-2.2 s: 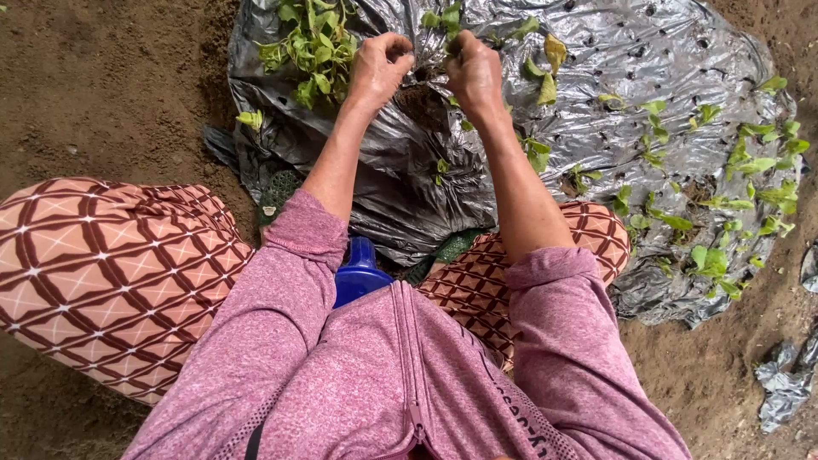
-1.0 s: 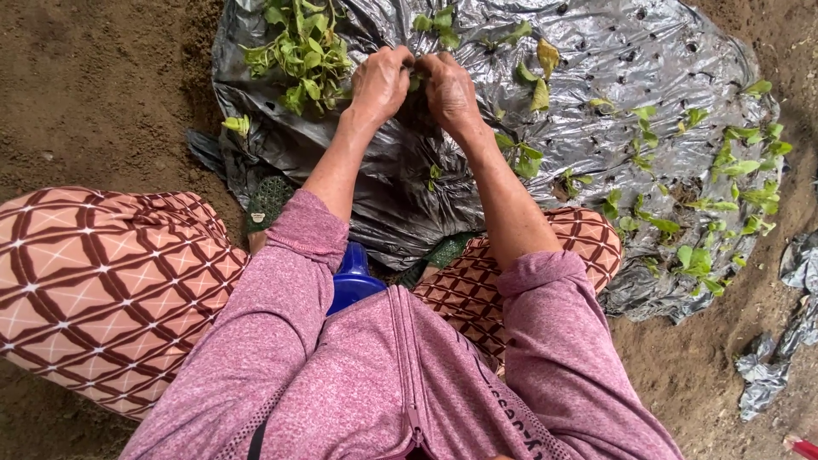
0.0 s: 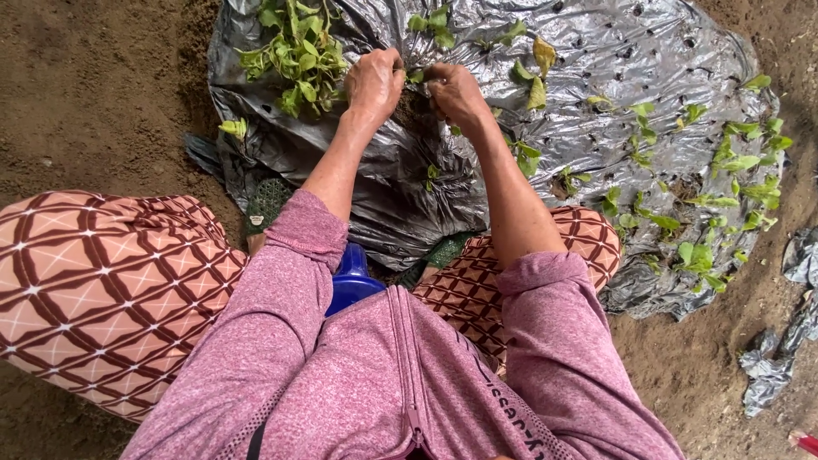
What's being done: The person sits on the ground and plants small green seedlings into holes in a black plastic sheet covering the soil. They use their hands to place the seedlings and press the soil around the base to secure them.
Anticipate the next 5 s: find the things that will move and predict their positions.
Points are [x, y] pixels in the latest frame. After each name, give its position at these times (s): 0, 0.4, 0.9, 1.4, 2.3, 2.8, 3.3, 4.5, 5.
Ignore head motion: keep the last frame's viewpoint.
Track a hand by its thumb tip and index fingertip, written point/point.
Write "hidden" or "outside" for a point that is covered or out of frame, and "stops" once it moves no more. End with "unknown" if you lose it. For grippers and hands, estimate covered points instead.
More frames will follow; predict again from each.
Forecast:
left hand: [396, 70]/[396, 71] [398, 71]/[397, 72] [397, 70]/[398, 74] [396, 72]/[398, 73] [296, 51]/[290, 39] [291, 44]/[287, 36] [290, 53]/[286, 46] [272, 54]/[277, 59] [301, 26]/[292, 36]
right hand: [432, 84]/[416, 77] [424, 105]/[416, 75] [420, 99]/[406, 92] [418, 116]/[401, 107] [446, 89]/[421, 70] [429, 94]/[410, 82] [466, 54]/[455, 50] [468, 86]/[457, 84] [460, 87]/[448, 82]

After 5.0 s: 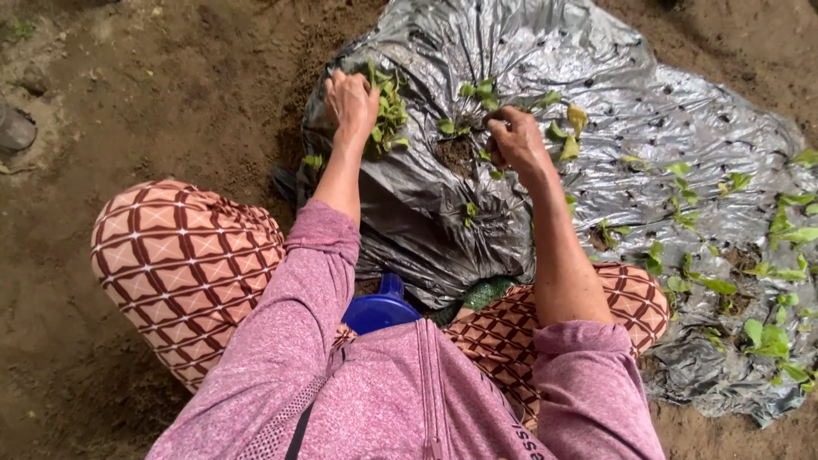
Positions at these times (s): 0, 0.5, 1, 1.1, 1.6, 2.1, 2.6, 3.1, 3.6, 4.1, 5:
large-leafed green seedling: [374, 87] [348, 55] [344, 52] [353, 54] [390, 54] [436, 69] [351, 50] [484, 108] [470, 153] [470, 156] [447, 173]
left hand: [375, 87]/[368, 94] [348, 66]/[347, 69] [358, 50]/[351, 66] [356, 40]/[344, 57] [378, 49]/[384, 52] [413, 63]/[420, 60] [349, 42]/[342, 30] [446, 108]/[450, 99] [430, 174]/[429, 182] [435, 182]/[442, 172] [434, 188]/[436, 182]
right hand: [493, 123]/[484, 121] [489, 120]/[480, 119] [489, 121]/[480, 120] [486, 122]/[478, 117] [461, 98]/[454, 84] [457, 95]/[455, 93] [411, 83]/[402, 68] [494, 72]/[509, 75] [466, 156]/[461, 156] [474, 161]/[470, 164] [460, 156]/[454, 162]

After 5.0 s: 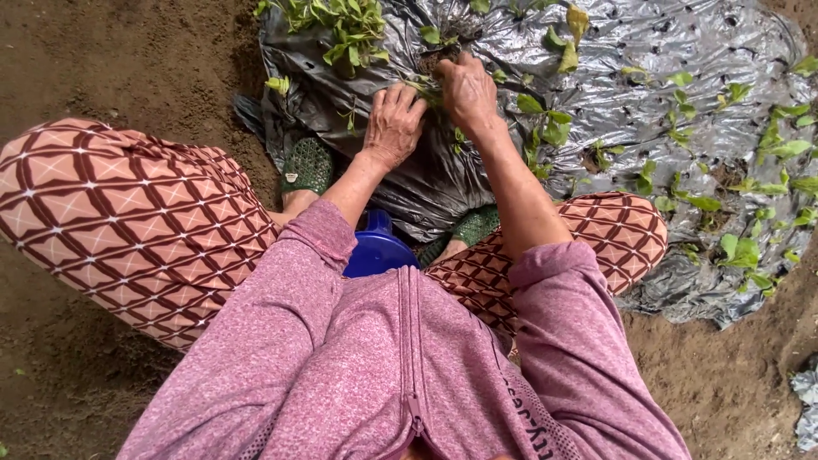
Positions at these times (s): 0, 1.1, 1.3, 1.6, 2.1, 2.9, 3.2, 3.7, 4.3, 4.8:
large-leafed green seedling: [432, 92] [435, 106] [435, 106] [435, 106] [435, 106] [435, 106] [442, 102] [428, 37] [373, 38] [373, 38]
left hand: [417, 111]/[420, 105] [406, 109]/[411, 98] [415, 113]/[411, 96] [421, 113]/[412, 98] [400, 82]/[404, 75] [398, 87]/[400, 74] [430, 111]/[415, 87] [395, 50]/[398, 43] [425, 149]/[436, 107] [426, 149]/[430, 117]
right hand: [445, 72]/[439, 80] [445, 70]/[447, 71] [462, 57]/[458, 56] [460, 59]/[454, 60] [427, 60]/[423, 55] [457, 67]/[451, 60] [476, 38]/[478, 39] [494, 48]/[492, 51] [480, 81]/[471, 79] [430, 105]/[420, 114]

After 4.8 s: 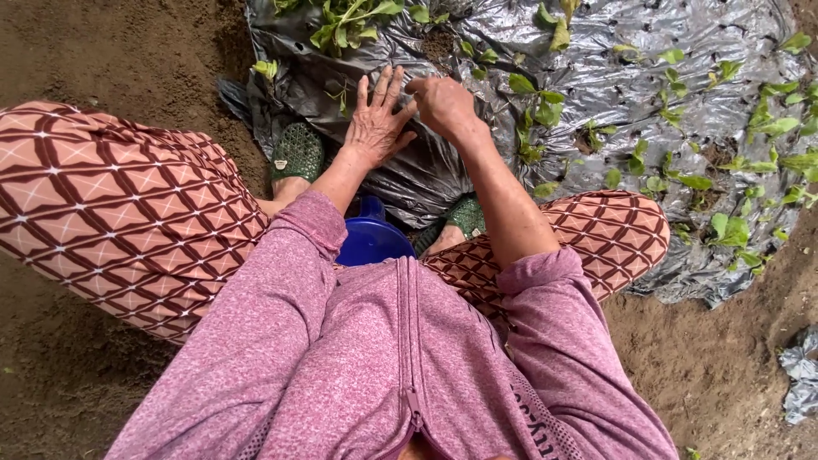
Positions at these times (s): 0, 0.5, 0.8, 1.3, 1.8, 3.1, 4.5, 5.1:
large-leafed green seedling: [354, 18] [354, 18] [354, 18] [354, 18] [354, 18] [354, 18] outside outside
left hand: [416, 131]/[419, 98] [415, 131]/[420, 98] [414, 132]/[417, 100] [412, 135]/[416, 104] [410, 133]/[415, 97] [411, 138]/[412, 97] [339, 10]/[328, 10] outside
right hand: [418, 84]/[408, 95] [418, 100]/[415, 105] [424, 97]/[414, 109] [429, 102]/[411, 102] [428, 112]/[412, 100] [406, 101]/[408, 107] [483, 66]/[474, 42] [448, 25]/[435, 2]

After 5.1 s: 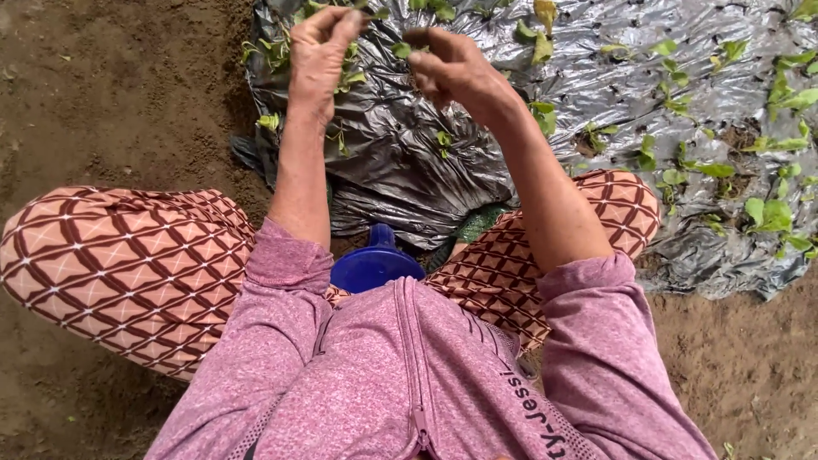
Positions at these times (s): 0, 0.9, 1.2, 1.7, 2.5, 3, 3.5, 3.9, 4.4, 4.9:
large-leafed green seedling: [358, 10] [428, 76] [413, 96] [398, 113] [399, 117] [391, 124] [402, 133] [405, 151] [402, 140] [398, 98]
left hand: [360, 20]/[360, 15] [370, 70]/[368, 67] [374, 95]/[372, 97] [369, 100]/[367, 100] [374, 114]/[372, 112] [382, 124]/[380, 122] [383, 130]/[393, 134] [372, 147]/[378, 149] [393, 142]/[399, 112] [399, 113]/[396, 113]
right hand: [409, 60]/[399, 39] [417, 92]/[415, 89] [410, 114]/[401, 97] [398, 123]/[389, 121] [402, 128]/[387, 115] [396, 129]/[400, 128] [418, 110]/[407, 111] [426, 129]/[424, 134] [405, 132]/[405, 144] [412, 154]/[408, 164]

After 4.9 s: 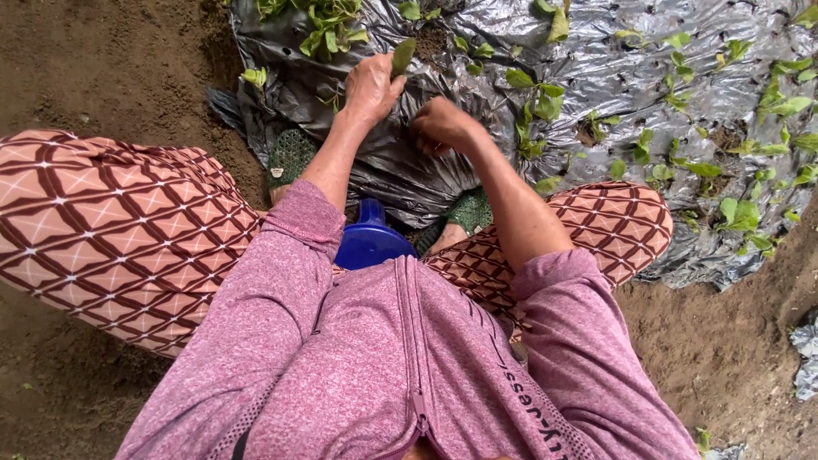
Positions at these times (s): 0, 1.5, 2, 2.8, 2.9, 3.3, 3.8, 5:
large-leafed green seedling: [401, 61] [403, 91] [400, 95] [408, 95] [405, 95] [399, 91] [381, 107] [381, 107]
left hand: [400, 79]/[398, 78] [405, 91]/[404, 84] [370, 94]/[380, 91] [383, 96]/[381, 101] [385, 95]/[383, 95] [341, 88]/[348, 90] [343, 108]/[325, 108] outside
right hand: [414, 126]/[408, 136] [418, 108]/[411, 109] [414, 81]/[407, 80] [420, 82]/[419, 89] [422, 83]/[418, 89] [411, 77]/[409, 77] [432, 45]/[426, 53] [325, 70]/outside

